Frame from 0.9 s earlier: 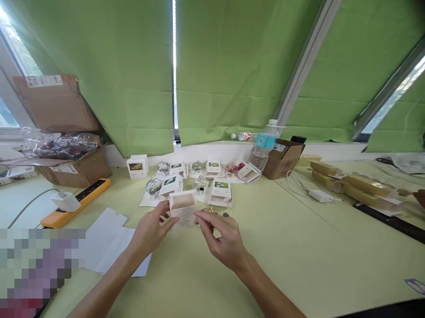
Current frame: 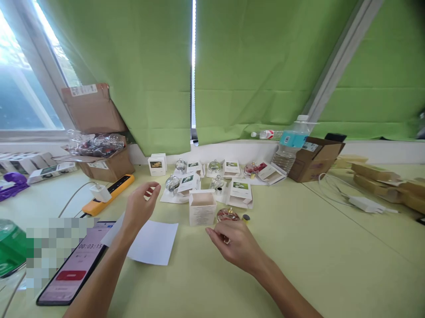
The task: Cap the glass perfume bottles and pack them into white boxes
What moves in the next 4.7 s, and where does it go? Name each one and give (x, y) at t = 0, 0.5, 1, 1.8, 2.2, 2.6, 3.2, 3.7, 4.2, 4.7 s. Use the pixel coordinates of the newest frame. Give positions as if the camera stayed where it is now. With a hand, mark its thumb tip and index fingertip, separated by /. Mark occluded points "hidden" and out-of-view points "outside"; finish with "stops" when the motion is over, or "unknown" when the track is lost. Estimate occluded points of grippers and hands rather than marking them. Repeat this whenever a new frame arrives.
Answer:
white cardboard box liner: (147, 240) (147, 240) (145, 240) (163, 246) (174, 238) (188, 234) (194, 234) (191, 235) (196, 239) (197, 238)
left hand: (161, 188)/(161, 188) (135, 201)/(130, 201) (140, 207)/(137, 214) (146, 219)/(155, 214) (143, 212)/(155, 209) (165, 225)/(172, 225) (179, 235)/(187, 240) (180, 239)/(189, 239) (191, 244)/(197, 240) (194, 243)/(199, 241)
right hand: (211, 231)/(222, 245) (211, 231)/(220, 243) (209, 231)/(219, 244) (201, 237)/(212, 249) (208, 228)/(207, 240) (212, 224)/(210, 234) (214, 219)/(217, 239) (211, 228)/(210, 239) (207, 238)/(203, 244) (207, 237)/(203, 245)

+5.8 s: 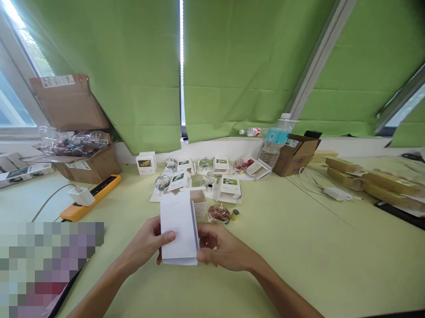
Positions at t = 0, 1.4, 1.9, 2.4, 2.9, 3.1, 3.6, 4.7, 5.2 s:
white perfume box: (200, 205) (200, 205) (200, 205) (192, 208) (199, 216) stops
white cardboard box liner: (179, 228) (203, 216) (218, 201) (215, 203) (198, 185) (200, 188) (203, 192) (199, 193) (198, 196)
left hand: (180, 233)/(181, 234) (178, 207)/(181, 198) (188, 209)/(190, 198) (187, 212)/(190, 202) (190, 210)/(187, 199) (190, 210)/(188, 197) (189, 210)/(185, 202) stops
right hand: (196, 260)/(186, 245) (210, 214)/(209, 220) (226, 198)/(224, 209) (222, 201)/(220, 210) (203, 183)/(204, 190) (204, 185)/(204, 188) (207, 191)/(207, 191) (217, 190)/(212, 189) (211, 194)/(206, 191)

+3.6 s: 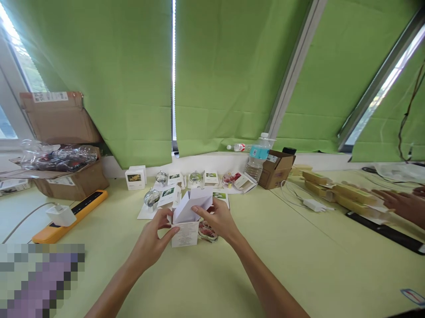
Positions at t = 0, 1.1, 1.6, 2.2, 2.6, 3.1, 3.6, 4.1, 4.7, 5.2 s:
white perfume box: (185, 233) (184, 233) (184, 234) (184, 233) (184, 230) (184, 229) (184, 229) (185, 227) (175, 224) (171, 223)
white cardboard box liner: (191, 207) (187, 208) (186, 212) (185, 215) (183, 215) (184, 216) (184, 215) (184, 215) (174, 210) (169, 209)
left hand: (178, 226)/(174, 218) (178, 226)/(176, 220) (179, 226)/(177, 217) (178, 227)/(174, 215) (178, 227)/(174, 214) (178, 228)/(176, 213) (178, 229)/(176, 214) (179, 230)/(175, 210) (170, 228)/(171, 220) (166, 227)/(165, 221)
right hand: (195, 206)/(196, 205) (204, 205)/(200, 204) (199, 209)/(194, 206) (193, 217)/(191, 219) (193, 219)/(186, 220) (195, 219)/(186, 221) (193, 222)/(186, 224) (203, 205)/(196, 202) (211, 199)/(205, 200) (217, 220)/(212, 214)

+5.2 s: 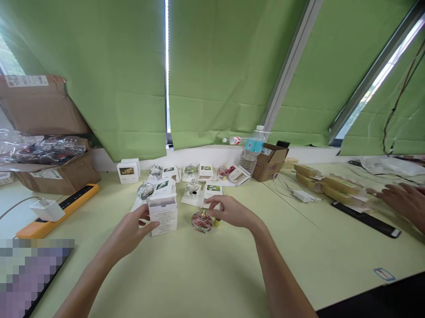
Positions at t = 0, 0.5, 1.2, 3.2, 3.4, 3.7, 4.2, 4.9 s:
white perfume box: (163, 216) (155, 215) (150, 211) stops
white cardboard box liner: (162, 202) (154, 201) (148, 201) stops
round pink glass perfume bottle: (203, 222) (197, 223) (178, 227) stops
gold perfume cap: (216, 223) hidden hidden (202, 224) (200, 224) (204, 221) (210, 219) (209, 220)
left hand: (159, 220)/(159, 214) (151, 219)/(151, 212) (133, 203)/(128, 196) (175, 228)/(178, 222) (175, 228)/(178, 222) (176, 228)/(178, 222) (175, 227)/(174, 220) (174, 227)/(175, 222)
right hand: (210, 212)/(206, 206) (203, 228)/(206, 226) (193, 211)/(191, 213) (203, 228)/(204, 233) (202, 230)/(199, 226) (201, 227)/(202, 224) (213, 224)/(212, 225) (207, 210)/(207, 217)

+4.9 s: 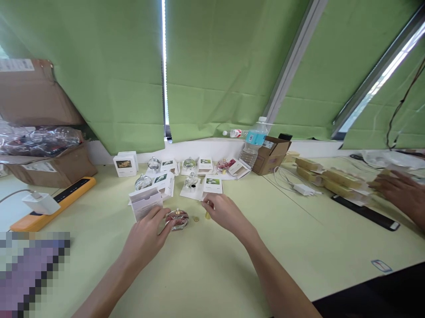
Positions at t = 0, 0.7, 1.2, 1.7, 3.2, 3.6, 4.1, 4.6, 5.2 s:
small gold collar ring: (196, 219) (196, 218) (195, 219) (196, 218) hidden (190, 217) (187, 212) (183, 210) (179, 213)
left hand: (172, 220)/(172, 215) (173, 220)/(173, 216) (174, 222)/(174, 215) (175, 223)/(175, 214) (175, 222)/(176, 217) (174, 222)/(176, 216) (175, 224)/(176, 218) (177, 225)/(179, 220) (176, 225)/(178, 223)
right hand: (206, 204)/(206, 210) (201, 220)/(199, 224) (201, 221)/(199, 226) (204, 222)/(200, 227) (199, 221)/(197, 228) (198, 218)/(196, 228) (190, 213)/(183, 211) (187, 211)/(182, 209) (185, 214)/(175, 212)

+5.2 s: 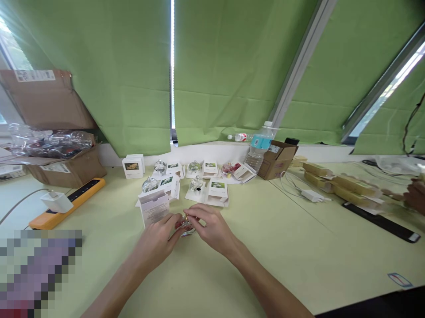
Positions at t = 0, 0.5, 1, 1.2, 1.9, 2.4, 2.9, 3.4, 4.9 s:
gold perfume cap: hidden hidden hidden hidden hidden hidden hidden (218, 212) (193, 210)
right hand: (191, 216)/(181, 214) (191, 218)/(182, 220) (189, 217)/(182, 225) (190, 218)/(185, 228) (189, 218)/(187, 221) (191, 218)/(188, 223) (191, 219)/(189, 225) (205, 201)/(203, 208) (195, 213)/(189, 204)

